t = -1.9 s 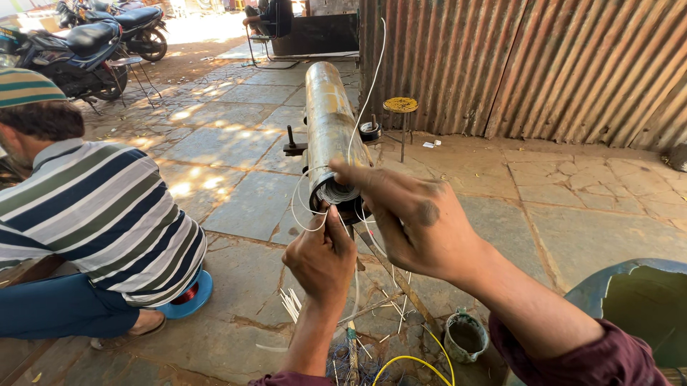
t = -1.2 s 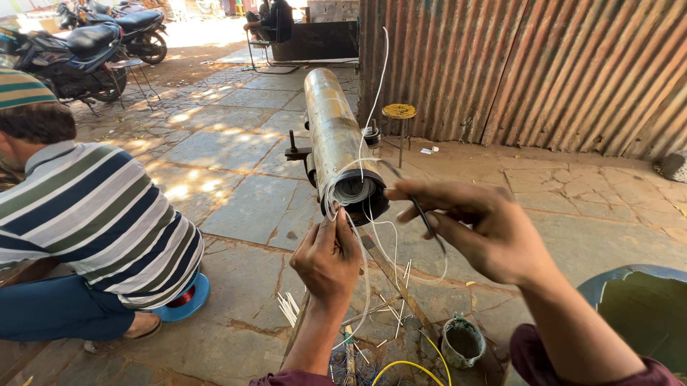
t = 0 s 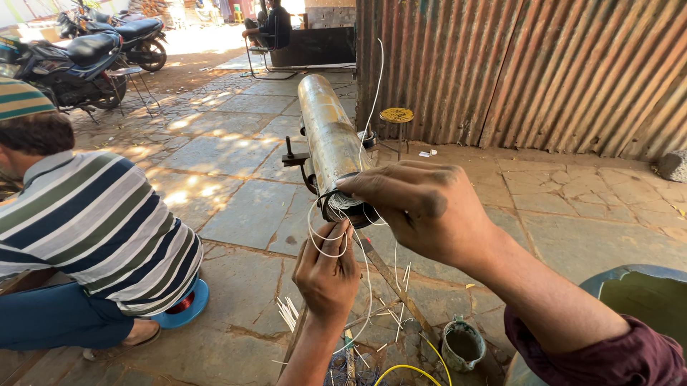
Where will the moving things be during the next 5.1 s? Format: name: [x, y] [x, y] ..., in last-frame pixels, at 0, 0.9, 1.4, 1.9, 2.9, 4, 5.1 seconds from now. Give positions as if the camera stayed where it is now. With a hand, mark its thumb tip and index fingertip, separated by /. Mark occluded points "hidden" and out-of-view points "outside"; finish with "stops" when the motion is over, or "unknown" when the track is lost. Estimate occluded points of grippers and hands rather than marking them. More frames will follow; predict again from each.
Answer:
white winding wire with black taped joint: [338, 223] [354, 221] [360, 222] [377, 222] [365, 225] [334, 235] [349, 227]
left hand: [350, 230]/[346, 221] [354, 224]/[346, 214] [357, 226]/[354, 216] [360, 216]/[359, 208] [354, 217]/[351, 204] [353, 220]/[349, 213] [338, 212]/[334, 210]
right hand: [375, 196]/[350, 186] [406, 169]/[376, 172] [399, 181]/[374, 168] [381, 231]/[386, 190] [396, 235]/[403, 200] [357, 191]/[350, 167] [360, 209]/[327, 194]

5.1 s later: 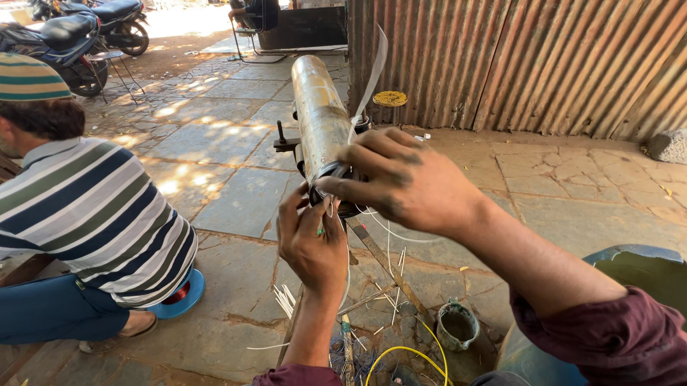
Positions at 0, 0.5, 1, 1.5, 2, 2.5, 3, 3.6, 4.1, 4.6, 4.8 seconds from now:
white winding wire with black taped joint: [343, 214] [347, 228] [344, 226] [354, 234] [358, 241] [367, 249] [372, 250] [391, 241] [377, 250] [374, 234] [370, 240]
left hand: [332, 200]/[327, 198] [337, 203]/[328, 204] [365, 242]/[365, 235] [391, 284]/[396, 288] [386, 276]/[343, 226] [367, 248]/[361, 225] [282, 324]/[286, 301] [365, 240]/[368, 218] [357, 232]/[367, 212] [372, 227]/[369, 227] [377, 206]/[378, 192]
right hand: [355, 195]/[321, 181] [354, 222]/[353, 191] [356, 217]/[356, 211] [366, 254]/[360, 239] [375, 284]/[369, 248] [384, 281]/[387, 276] [407, 320]/[395, 283] [427, 297]/[418, 261] [410, 247]/[417, 221] [388, 258]/[383, 235] [393, 267]/[399, 232]

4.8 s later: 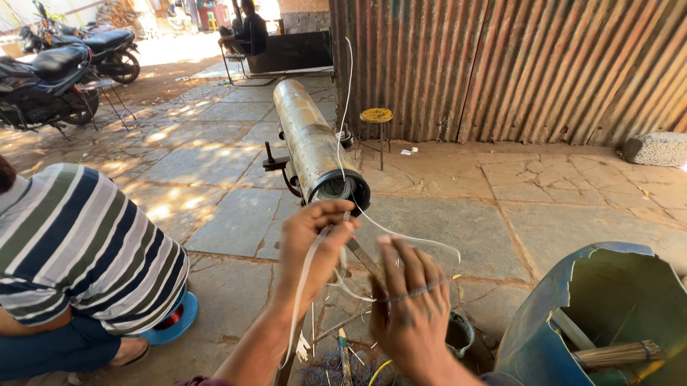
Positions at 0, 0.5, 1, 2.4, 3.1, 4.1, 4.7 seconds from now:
white winding wire with black taped joint: [346, 255] [346, 248] [338, 246] [323, 258] [323, 265] [309, 264] [305, 269]
left hand: [351, 222]/[352, 209] [249, 290]/[257, 266] [83, 308]/[100, 264] [337, 202]/[331, 199] [313, 201]/[306, 196] [285, 213]/[284, 206] [286, 220]/[281, 221]
right hand: [369, 280]/[371, 246] [407, 298]/[390, 289] [380, 287]/[370, 255] [348, 191]/[340, 172] [349, 184]/[345, 175] [338, 311]/[316, 299] [329, 309]/[333, 262]

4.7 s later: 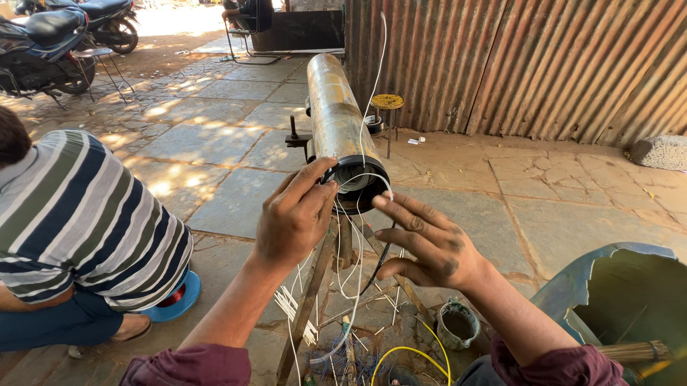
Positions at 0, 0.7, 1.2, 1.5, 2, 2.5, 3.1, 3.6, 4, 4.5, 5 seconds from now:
white winding wire with black taped joint: [354, 236] [353, 230] [354, 233] [353, 233] [346, 222] [339, 226] [338, 221] [360, 227] [363, 243] [362, 244] [384, 237]
left hand: [336, 187]/[331, 189] [359, 277]/[345, 258] [372, 282]/[361, 274] [375, 277]/[372, 275] [322, 264]/[326, 246] [328, 263]/[329, 236] [329, 251]/[338, 253] [332, 257]/[335, 247] [340, 257]/[332, 238] [355, 265]/[327, 223] [329, 221]/[343, 205]
right hand: [377, 275]/[382, 231] [369, 253]/[385, 219] [374, 230]/[379, 189] [375, 243]/[347, 218] [353, 257]/[340, 232] [345, 260]/[342, 247] [337, 241]/[345, 258] [470, 279]/[458, 303] [437, 299]/[413, 316] [406, 240]/[389, 242] [400, 241]/[397, 234]

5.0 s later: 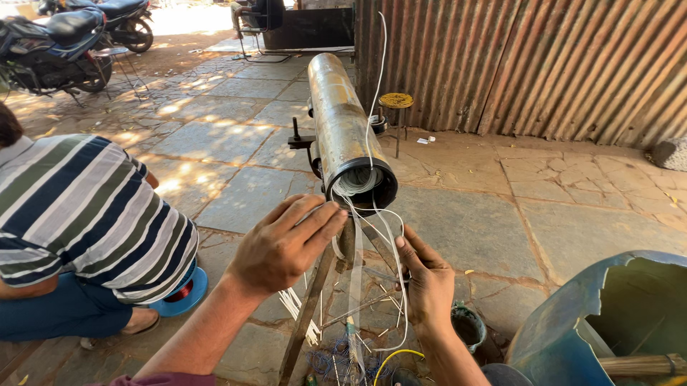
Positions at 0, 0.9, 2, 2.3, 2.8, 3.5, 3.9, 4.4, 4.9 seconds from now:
white winding wire with black taped joint: [386, 241] [380, 236] [389, 232] [383, 237] [379, 241] [366, 239] [378, 246] [370, 240] [370, 238]
left hand: [329, 225]/[344, 209] [345, 219]/[349, 207] [353, 200]/[356, 200] [348, 213]/[351, 200] [345, 214]/[350, 197] [348, 207]/[337, 204] [344, 204]/[337, 200] [347, 209]/[338, 204] [346, 203]/[339, 195]
right hand: [403, 245]/[401, 237] [430, 235]/[418, 196] [410, 191]/[392, 185] [419, 194]/[386, 180] [415, 191]/[388, 181] [396, 197]/[389, 192] [396, 217]/[382, 194] [409, 194]/[393, 189] [393, 192]/[382, 182]

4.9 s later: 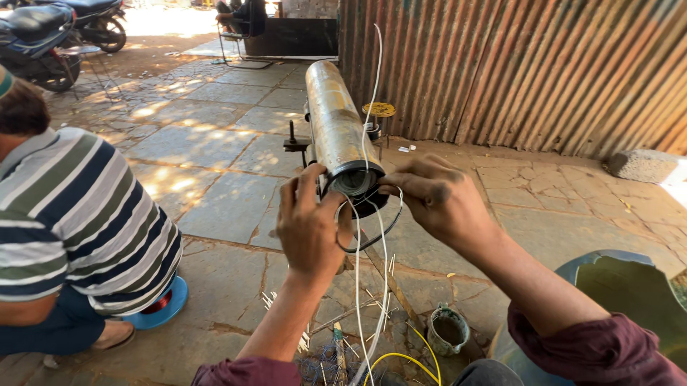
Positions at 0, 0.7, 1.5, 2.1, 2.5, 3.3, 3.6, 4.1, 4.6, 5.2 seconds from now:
white winding wire with black taped joint: [374, 236] [362, 237] [368, 236] [338, 289] [281, 290] [362, 263] [350, 289] [393, 260] [372, 255] [373, 254]
left hand: [349, 203]/[343, 195] [353, 160]/[358, 155] [394, 216]/[380, 198] [359, 180]/[355, 181] [359, 181]/[354, 177] [359, 176]/[353, 171] [365, 174]/[359, 167] [361, 177]/[359, 176] [373, 206]/[371, 183] [356, 181]/[360, 148]
right hand: [397, 191]/[387, 182] [394, 199]/[385, 190] [404, 197]/[394, 186] [390, 187]/[399, 174] [362, 209]/[366, 192] outside [339, 221]/[340, 207] [420, 349]/[418, 339] [412, 217]/[429, 181] [400, 188]/[403, 180]

